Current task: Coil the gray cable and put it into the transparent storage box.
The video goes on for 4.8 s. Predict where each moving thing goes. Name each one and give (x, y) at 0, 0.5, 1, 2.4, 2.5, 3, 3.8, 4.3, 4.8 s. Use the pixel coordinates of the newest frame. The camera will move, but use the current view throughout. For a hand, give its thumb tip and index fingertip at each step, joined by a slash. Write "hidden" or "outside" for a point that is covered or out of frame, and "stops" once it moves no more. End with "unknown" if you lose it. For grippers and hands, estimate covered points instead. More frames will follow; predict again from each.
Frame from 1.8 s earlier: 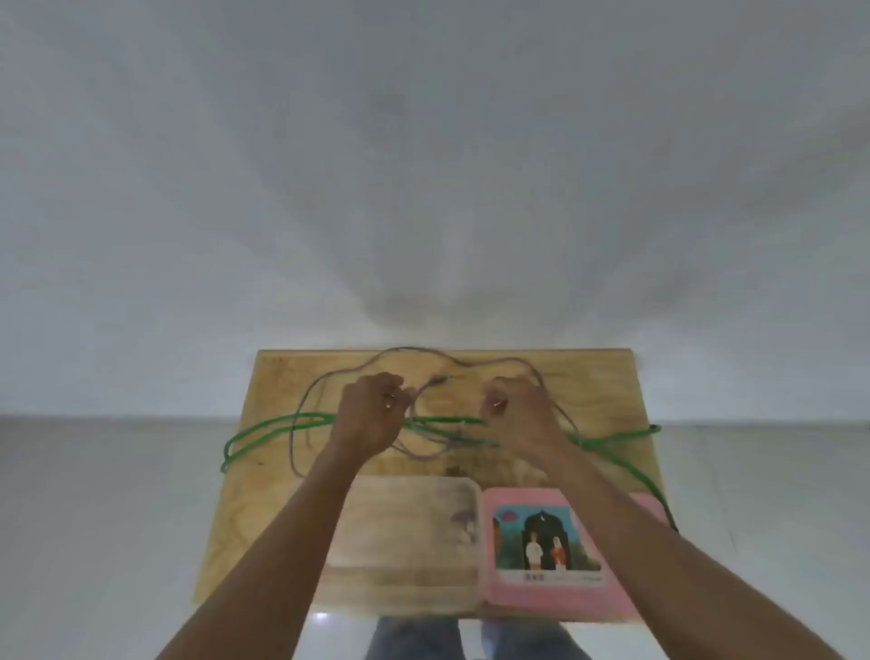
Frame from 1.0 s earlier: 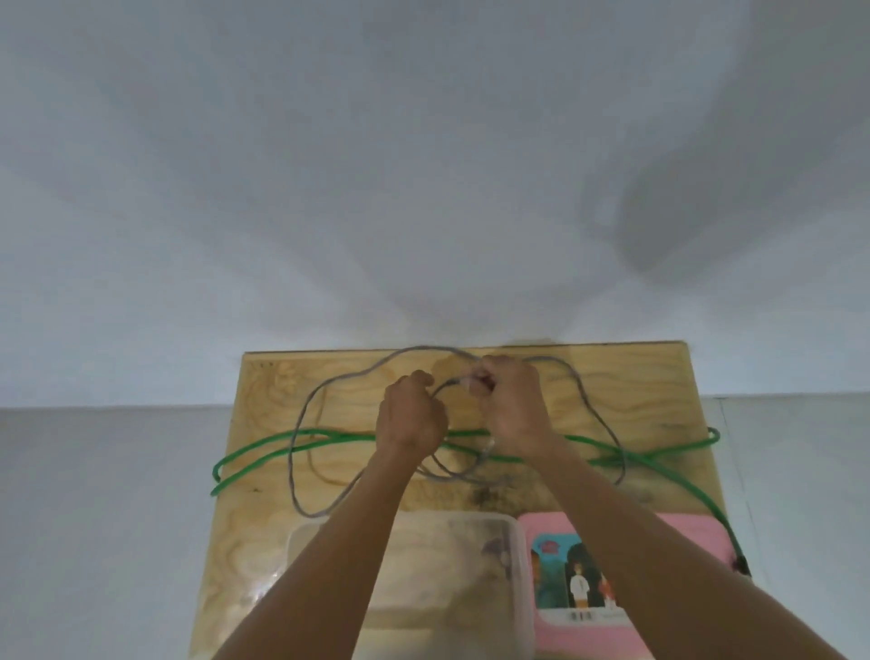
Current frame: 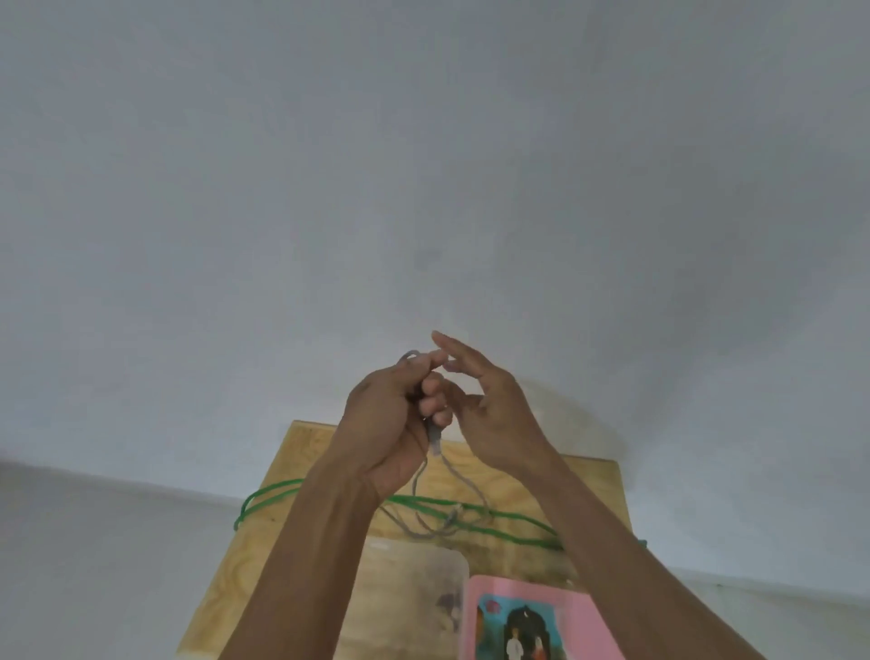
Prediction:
gray cable: (432, 449) (374, 356) (374, 322) (405, 316) (393, 302) (410, 322) (408, 315) (410, 265) (410, 302)
left hand: (432, 357)/(453, 358) (363, 278)/(385, 282) (372, 276)/(390, 278) (406, 261)/(428, 276) (398, 252)/(417, 266) (408, 277)/(438, 321) (404, 260)/(434, 327) (404, 209)/(447, 217) (402, 243)/(433, 325)
right hand: (447, 385)/(430, 339) (388, 354)/(373, 363) (367, 327)/(378, 375) (401, 326)/(396, 357) (392, 341)/(380, 360) (411, 270)/(422, 274) (406, 277)/(427, 297) (394, 332)/(373, 349) (409, 281)/(421, 300)

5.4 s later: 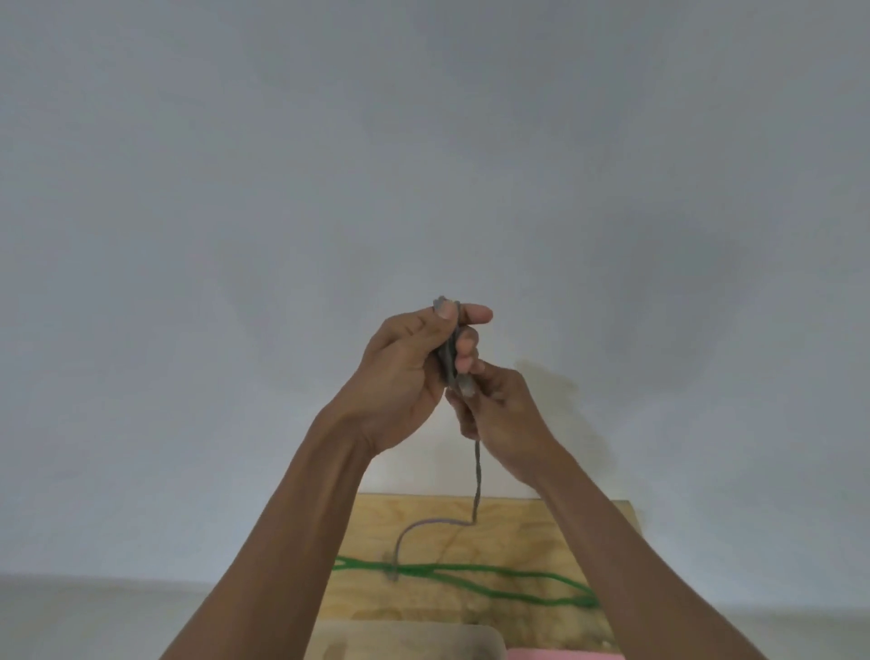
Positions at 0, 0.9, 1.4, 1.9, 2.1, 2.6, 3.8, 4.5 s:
gray cable: (449, 357) (451, 358) (438, 386) (456, 354) (419, 311) (490, 384) (455, 399) (448, 399)
left hand: (450, 305)/(488, 321) (447, 305)/(486, 323) (440, 333)/(465, 396) (455, 304)/(494, 326) (438, 305)/(458, 330) (489, 323)/(536, 386) (440, 315)/(445, 413) (415, 311)/(418, 394)
right hand: (453, 367)/(455, 400) (449, 383)/(451, 412) (440, 360)/(454, 364) (445, 393)/(439, 425) (430, 395)/(425, 415) (479, 322)/(485, 338) (433, 359)/(449, 381) (437, 349)/(447, 373)

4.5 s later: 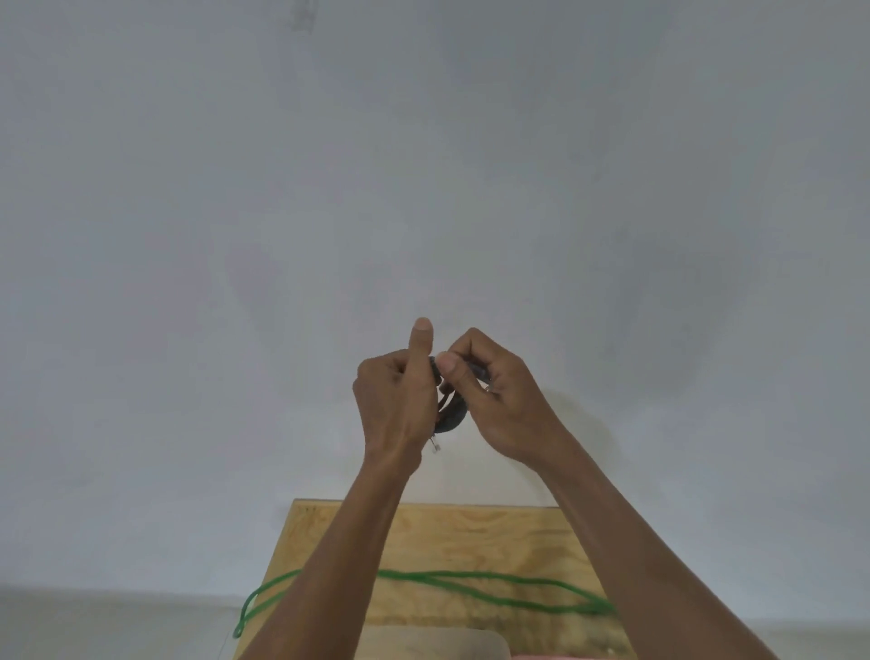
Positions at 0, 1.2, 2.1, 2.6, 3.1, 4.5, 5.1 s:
gray cable: (453, 401) (432, 382) (442, 385) (436, 397) (445, 392) (422, 477) (383, 582)
left hand: (421, 319)/(424, 397) (389, 331)/(411, 377) (402, 329)/(403, 391) (412, 338)/(409, 398) (462, 359)/(435, 385) (421, 419)/(406, 465) (361, 517)/(379, 570)
right hand: (442, 354)/(451, 377) (424, 374)/(417, 351) (436, 384)/(433, 370) (430, 384)/(426, 380) (449, 386)/(442, 368) (422, 471)/(424, 454) (392, 572)/(398, 544)

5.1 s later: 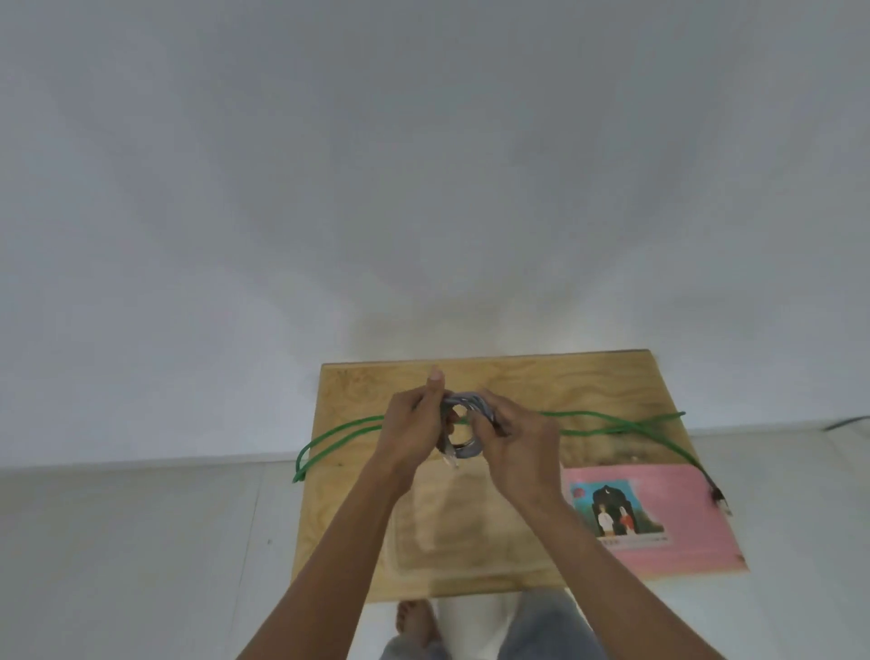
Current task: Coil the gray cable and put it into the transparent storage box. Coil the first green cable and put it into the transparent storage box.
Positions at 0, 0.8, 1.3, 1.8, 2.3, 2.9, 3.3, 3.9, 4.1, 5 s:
gray cable: (464, 423) (419, 503) stops
green cable with black plugs: (551, 414) (551, 414) (551, 414) (551, 414) (551, 414) (441, 419) (422, 338) (464, 166) (466, 182) (484, 177)
left hand: (438, 367)/(459, 413) (386, 474)/(389, 476) (386, 474)/(391, 476) (388, 475)/(388, 477) (374, 429)/(368, 423) (382, 414)/(378, 426) (351, 357)/(319, 406) (313, 203)/(349, 249) (319, 179)/(356, 210) (454, 211)/(481, 209)
right hand: (474, 414)/(476, 389) (430, 495)/(437, 493) (433, 480)/(427, 495) (447, 478)/(440, 488) (451, 410)/(448, 406) (444, 419)/(437, 416) (437, 335)/(435, 333) (466, 187)/(467, 166) (459, 246)/(441, 236) (510, 205)/(499, 210)

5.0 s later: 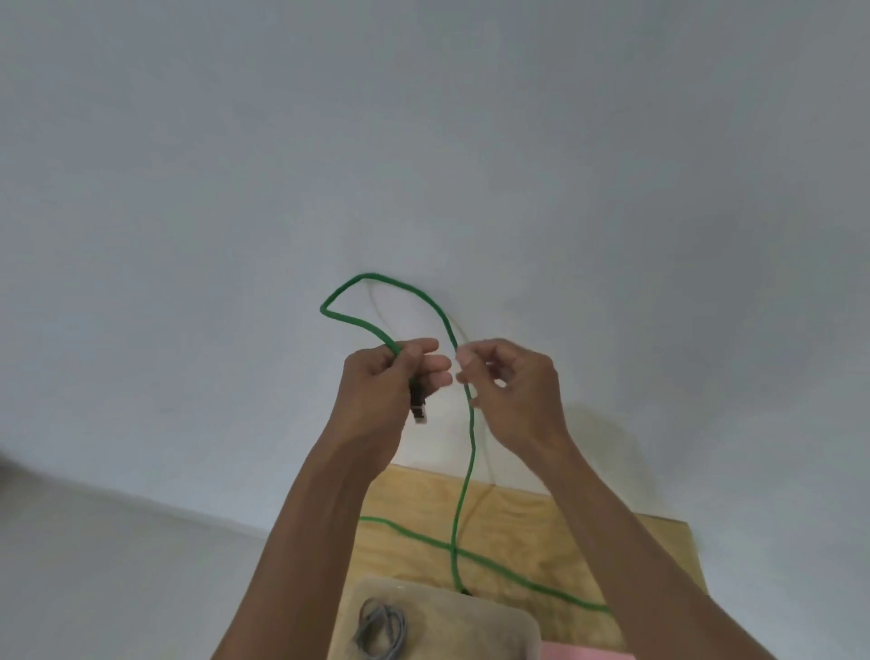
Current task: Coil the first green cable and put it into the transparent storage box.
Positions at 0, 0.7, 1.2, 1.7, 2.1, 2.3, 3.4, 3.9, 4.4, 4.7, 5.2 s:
green cable with black plugs: (447, 327) (453, 257) (434, 340) (465, 346) (492, 326) (487, 310) (508, 368) (480, 314) (480, 373) (504, 362) (473, 309)
left hand: (414, 349)/(438, 350) (501, 241)/(549, 256) (443, 249)/(471, 262) (466, 283)/(496, 365) (507, 277)/(526, 307) (497, 264)/(514, 283) (527, 303)/(538, 366) (480, 247)/(509, 290) (491, 304)/(508, 377) (531, 299)/(547, 350) (502, 277)/(497, 307)

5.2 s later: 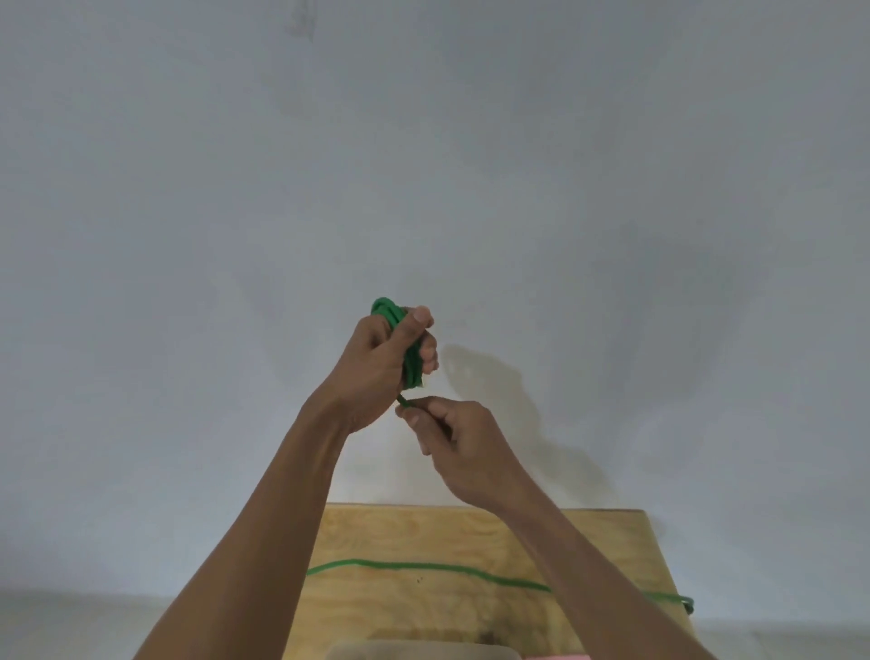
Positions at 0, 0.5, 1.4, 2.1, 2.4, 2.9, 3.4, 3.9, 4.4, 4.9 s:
green cable with black plugs: (405, 346) (399, 399) (408, 386) (408, 386) (412, 386) (419, 396) (426, 392) (432, 407) (463, 467) (466, 551)
left hand: (431, 310)/(431, 339) (424, 332)/(418, 405) (388, 325)/(393, 390) (390, 328)/(408, 368) (384, 329)/(408, 370) (398, 337)/(411, 382) (394, 341)/(417, 387) (406, 352)/(428, 395) (448, 435)/(456, 460) (455, 529)/(456, 533)
right hand: (410, 409)/(404, 432) (411, 388)/(430, 385) (416, 365)/(408, 375) (406, 388)/(409, 376) (396, 382)/(413, 380) (395, 394)/(410, 394) (417, 376)/(423, 367) (424, 393)/(432, 388) (474, 460)/(481, 431) (480, 538)/(481, 511)

